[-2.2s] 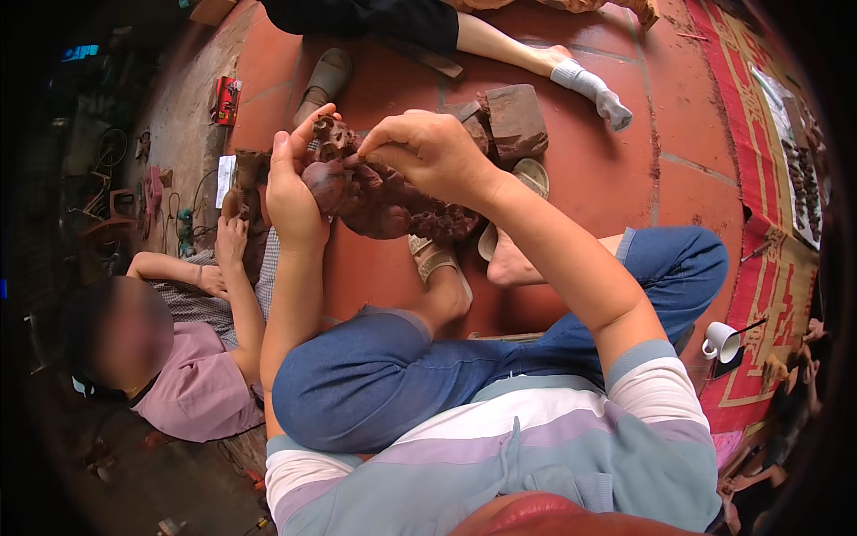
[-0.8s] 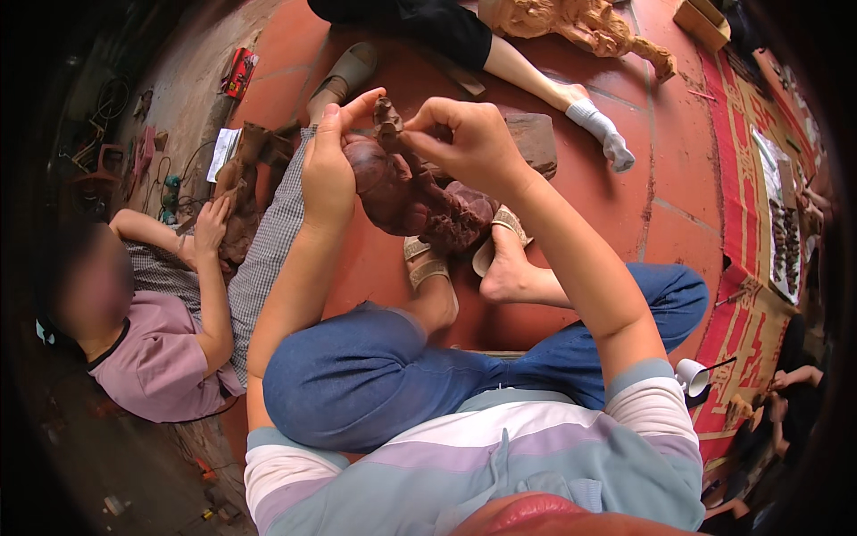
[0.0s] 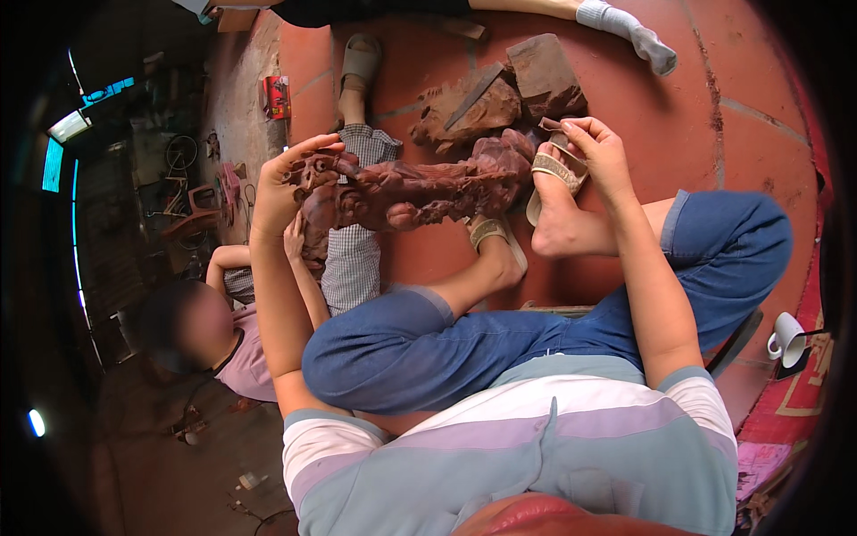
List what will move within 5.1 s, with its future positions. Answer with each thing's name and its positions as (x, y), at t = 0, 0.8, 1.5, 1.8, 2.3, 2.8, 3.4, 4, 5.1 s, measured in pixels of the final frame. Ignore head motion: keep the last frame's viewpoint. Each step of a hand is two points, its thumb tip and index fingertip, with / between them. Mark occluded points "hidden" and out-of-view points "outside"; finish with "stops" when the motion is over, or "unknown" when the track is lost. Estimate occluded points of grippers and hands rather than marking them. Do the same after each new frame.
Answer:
dark reddish carved wooden statue: (408, 192) (407, 195) (404, 196) (408, 195) (413, 190) (436, 196) (403, 201) (408, 191) (406, 194)
small folded piece of sandpaper: (552, 126) (524, 144) (460, 148) (482, 164) (444, 181) (448, 185) (453, 190) (425, 170) (464, 203)
left hand: (334, 176)/(334, 136) (296, 164)/(318, 124) (299, 163)/(323, 130) (301, 161)/(329, 129) (300, 159)/(325, 128) (324, 179)/(330, 130) (335, 169)/(327, 130) (334, 163)/(330, 123) (326, 170)/(321, 129)
right hand: (566, 120)/(562, 123) (532, 151)/(534, 145) (467, 145)/(465, 141) (482, 165)/(482, 163) (459, 194)/(456, 186) (517, 170)/(506, 157) (470, 205)/(458, 187) (462, 187)/(444, 164) (477, 209)/(466, 193)

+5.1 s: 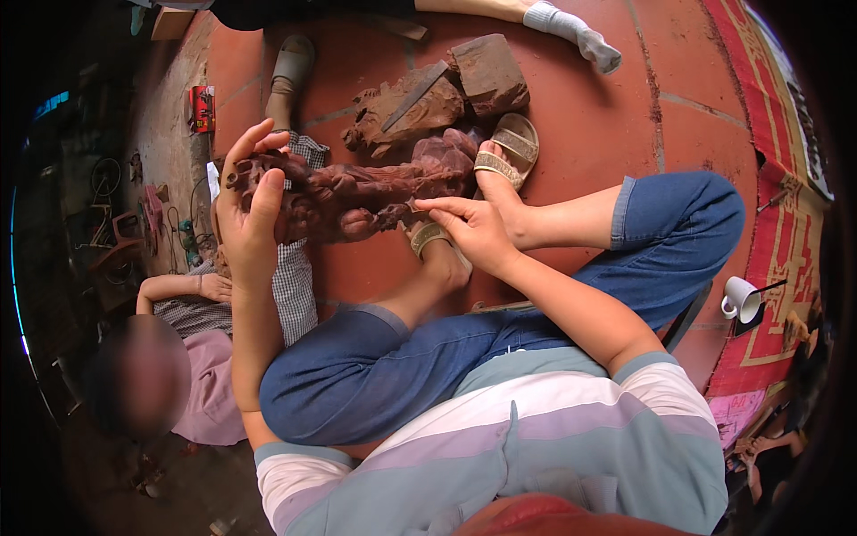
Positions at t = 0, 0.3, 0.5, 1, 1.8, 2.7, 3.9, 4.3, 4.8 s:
small folded piece of sandpaper: (411, 205) (406, 204) (376, 173) (431, 197) (360, 163) (368, 161) (357, 168) (397, 171) (397, 161)
right hand: (426, 210)/(412, 195) (431, 215)/(415, 201) (410, 194)/(390, 172) (443, 209)/(426, 191) (394, 174)/(375, 161) (402, 173)/(379, 159) (389, 168)/(364, 159) (415, 166)/(396, 170) (424, 178)/(408, 156)

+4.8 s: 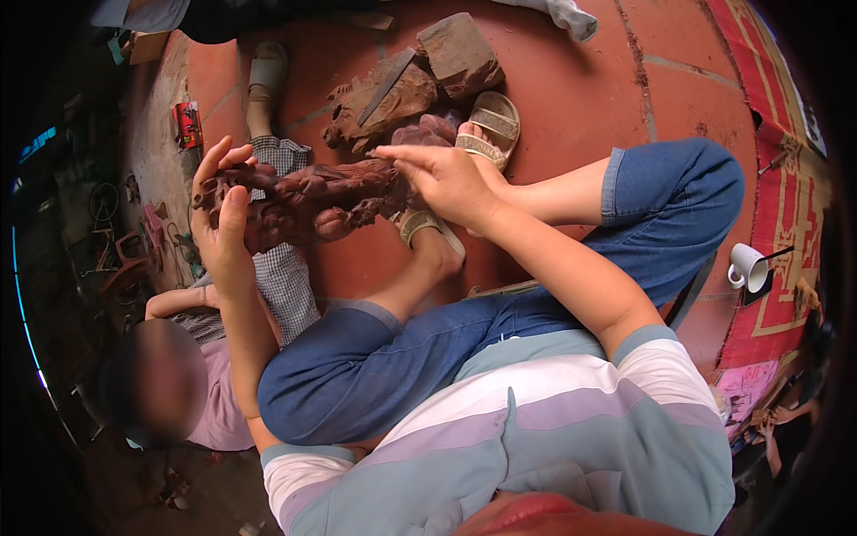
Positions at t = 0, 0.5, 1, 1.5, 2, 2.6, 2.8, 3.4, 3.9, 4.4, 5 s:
small folded piece of sandpaper: (371, 155) (405, 186) (414, 152) (356, 161) (415, 159) (366, 161) (428, 159) (398, 157) (378, 161) (439, 153) (502, 118)
left hand: (235, 187)/(225, 142) (233, 187)/(224, 142) (212, 182)/(211, 142) (217, 180)/(215, 140) (210, 181)/(209, 143) (212, 182)/(211, 146) (207, 186)/(207, 150) (210, 188)/(209, 151) (213, 191)/(212, 152) (219, 194)/(212, 148) (235, 183)/(222, 154)
right hand: (400, 169)/(381, 149) (433, 202)/(410, 187) (435, 169)/(416, 146) (396, 178)/(369, 152) (436, 180)/(415, 159) (389, 177)/(369, 157) (441, 166)/(425, 147) (421, 173)/(404, 154) (407, 167)/(383, 158) (459, 150)/(437, 144) (510, 120)/(509, 115)

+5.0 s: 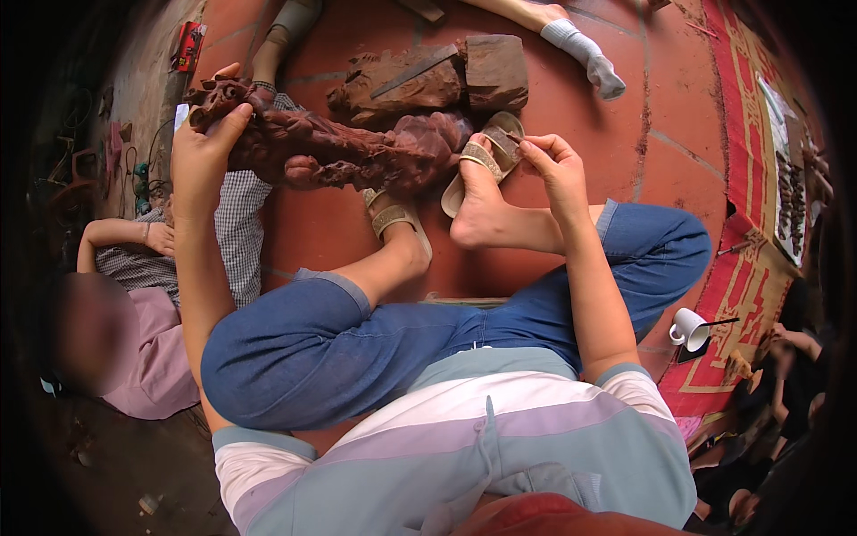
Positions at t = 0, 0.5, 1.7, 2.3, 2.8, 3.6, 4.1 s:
dark reddish carved wooden statue: (328, 147) (328, 172) (317, 131) (310, 131) (302, 133) (305, 134) (310, 130)
small folded piece of sandpaper: (517, 139) (487, 146) (403, 126) (421, 158) (398, 128) (417, 159) (400, 135)
left hand: (242, 107)/(238, 72) (212, 160)/(205, 127) (214, 96)/(222, 73) (227, 90)/(229, 68) (216, 91)/(218, 70) (221, 99)/(226, 77) (219, 94)/(219, 75)
right hand: (524, 143)/(523, 138) (499, 152)/(495, 137) (414, 133)/(413, 128) (429, 155)/(429, 154) (413, 133)/(408, 131) (423, 150)/(428, 152) (404, 142)/(405, 141)

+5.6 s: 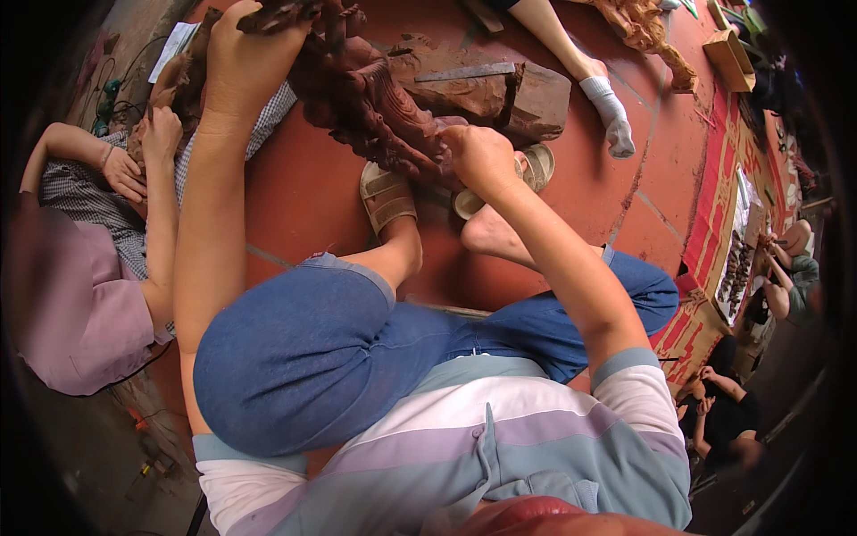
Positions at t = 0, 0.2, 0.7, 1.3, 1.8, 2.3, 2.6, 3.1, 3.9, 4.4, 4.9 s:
small folded piece of sandpaper: (439, 135) (443, 138) (435, 136) (453, 144) (442, 146) (444, 141) (440, 143) (443, 156) (434, 141) (441, 156) (439, 150)
left hand: (286, 13)/outside (289, 14)/outside outside outside (313, 1)/outside outside (309, 3)/outside (305, 5)/outside (309, 2)/outside (275, 24)/(293, 6) (301, 1)/outside
right hand: (452, 146)/(451, 141) (455, 157)/(455, 156) (447, 143)/(444, 137) (461, 152)/(459, 150) (456, 159)/(446, 152) (459, 151)/(451, 148) (458, 153)/(455, 151) (459, 166)/(450, 156) (448, 157)/(442, 157) (447, 158)/(443, 154) (454, 160)/(444, 157)

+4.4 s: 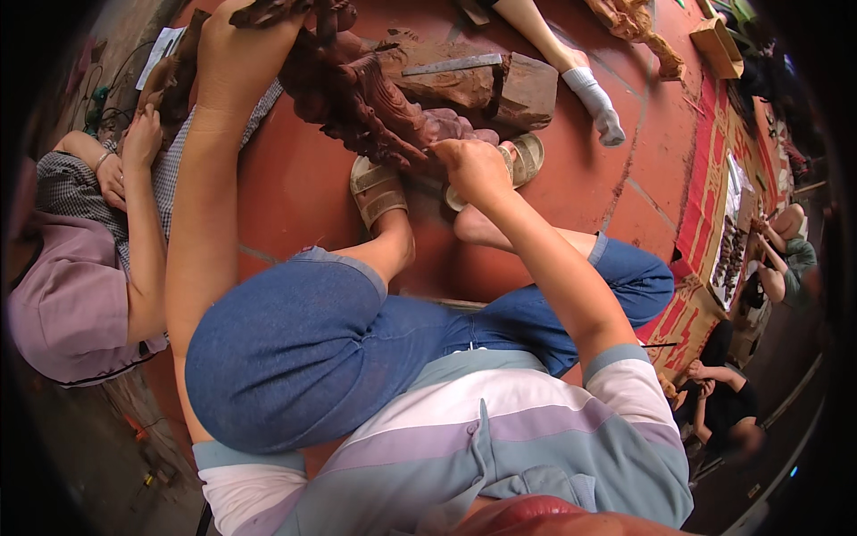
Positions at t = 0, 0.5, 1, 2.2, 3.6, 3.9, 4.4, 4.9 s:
small folded piece of sandpaper: (433, 150) (430, 144) (463, 143) hidden hidden hidden hidden hidden
left hand: (267, 21)/(285, 3) outside (272, 20)/outside unknown
right hand: (438, 151)/(434, 148) (445, 154)/(436, 150) (469, 149)/(464, 142) (442, 142)/(437, 136) (437, 148)/(431, 144) stops

